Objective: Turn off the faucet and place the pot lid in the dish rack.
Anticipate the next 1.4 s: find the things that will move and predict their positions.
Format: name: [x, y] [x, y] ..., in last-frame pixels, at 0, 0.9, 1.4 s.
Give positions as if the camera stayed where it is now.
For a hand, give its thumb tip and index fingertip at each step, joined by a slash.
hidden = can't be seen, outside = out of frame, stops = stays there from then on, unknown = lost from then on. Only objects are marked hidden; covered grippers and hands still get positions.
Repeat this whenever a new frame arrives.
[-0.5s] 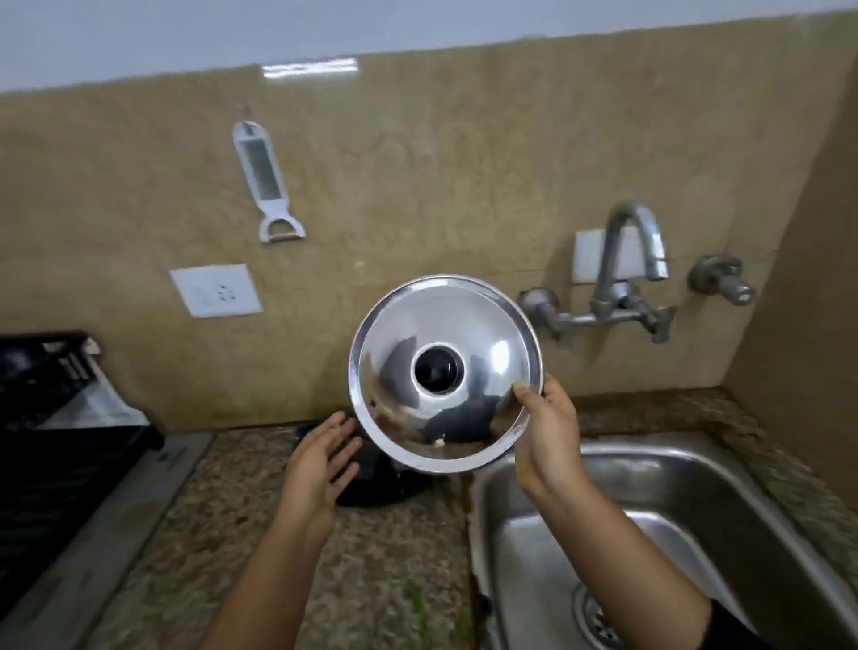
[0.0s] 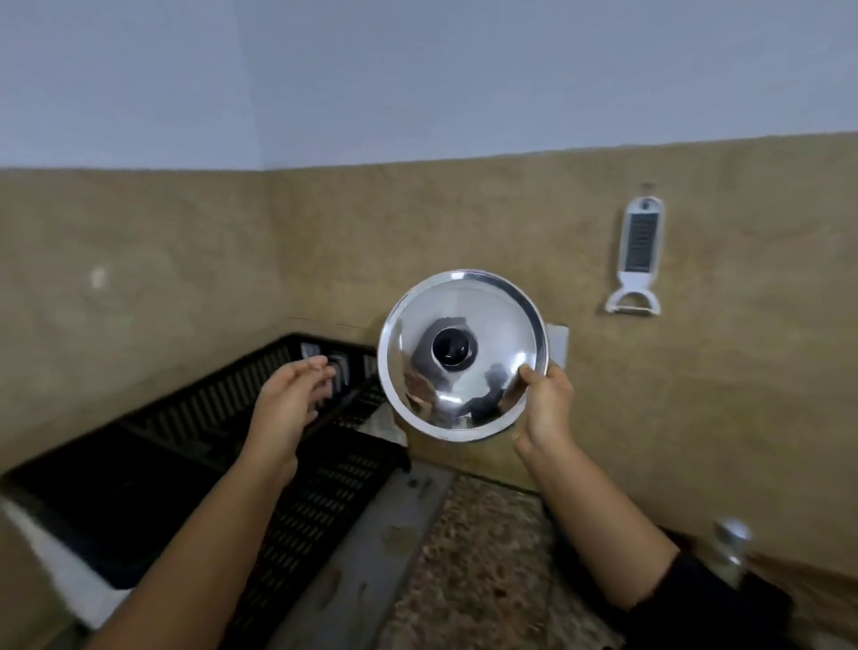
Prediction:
steel pot lid with black knob: [461, 354] [315, 331] [319, 339]
left hand: [318, 366]/[330, 359] [251, 366]/[263, 363] [253, 369]/[262, 364]
right hand: [522, 374]/[519, 363] [353, 320]/[346, 316] [358, 325]/[355, 322]

